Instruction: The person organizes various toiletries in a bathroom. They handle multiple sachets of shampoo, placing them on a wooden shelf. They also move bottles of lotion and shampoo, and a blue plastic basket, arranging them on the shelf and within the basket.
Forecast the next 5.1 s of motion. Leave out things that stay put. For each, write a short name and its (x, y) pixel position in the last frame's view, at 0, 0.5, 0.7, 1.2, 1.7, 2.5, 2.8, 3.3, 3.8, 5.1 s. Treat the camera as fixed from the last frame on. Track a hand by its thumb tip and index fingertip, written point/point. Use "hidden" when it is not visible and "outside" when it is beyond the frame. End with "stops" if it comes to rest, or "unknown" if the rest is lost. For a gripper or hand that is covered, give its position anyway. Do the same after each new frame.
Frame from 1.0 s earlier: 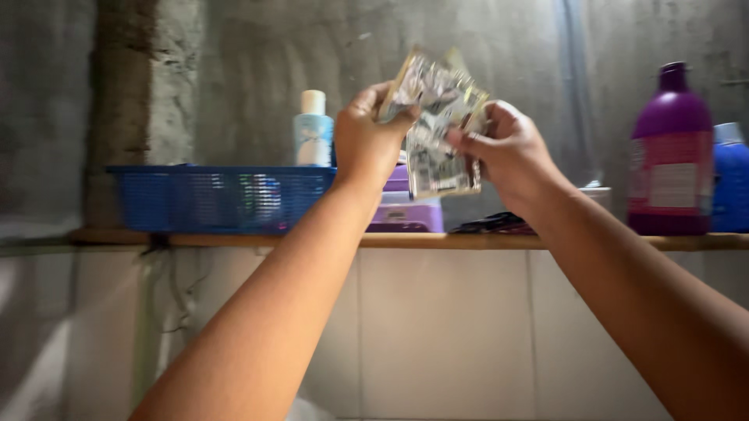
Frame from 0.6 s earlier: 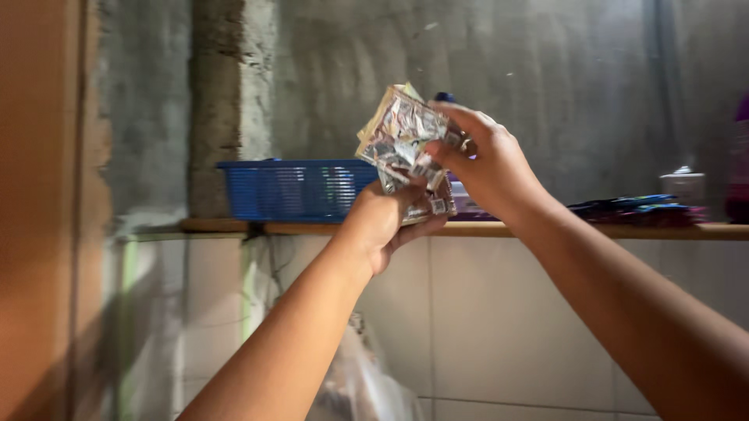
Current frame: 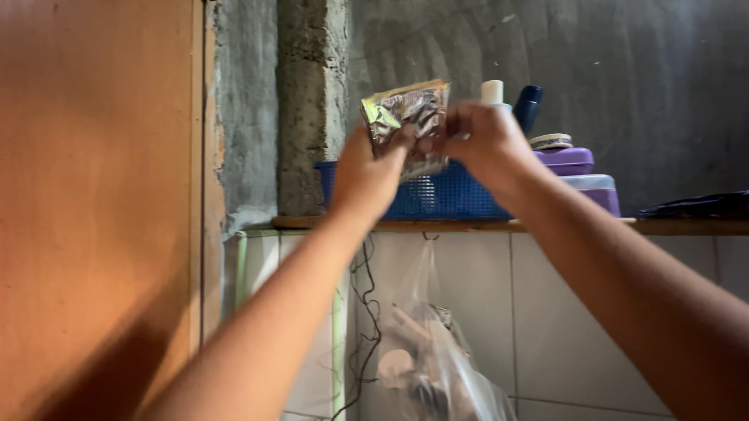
bunch of silver and gold sachets: (407, 125) (378, 118) (373, 146) (358, 172) hidden hidden hidden hidden hidden hidden
bunch of dark blue sachets: (700, 207) (700, 207) (700, 207) (700, 207) (700, 207) (700, 207) (700, 207) (679, 197) (668, 174) (660, 331)
left hand: (411, 129)/(395, 129) (352, 115)/(362, 93) (353, 139)/(354, 129) (341, 169)/(340, 165) (348, 144)/(350, 141) (636, 147)/(625, 147) (690, 224)/(686, 181) (679, 201)/(680, 191) (704, 166)/(695, 159) (664, 260)/(697, 266)
right hand: (425, 143)/(430, 129) (397, 119)/(398, 104) (396, 155)/(393, 154) (362, 180)/(368, 194) (360, 170)/(363, 175) (673, 140)/(669, 128) outside (748, 197)/(730, 179) (717, 190)/(708, 169) outside

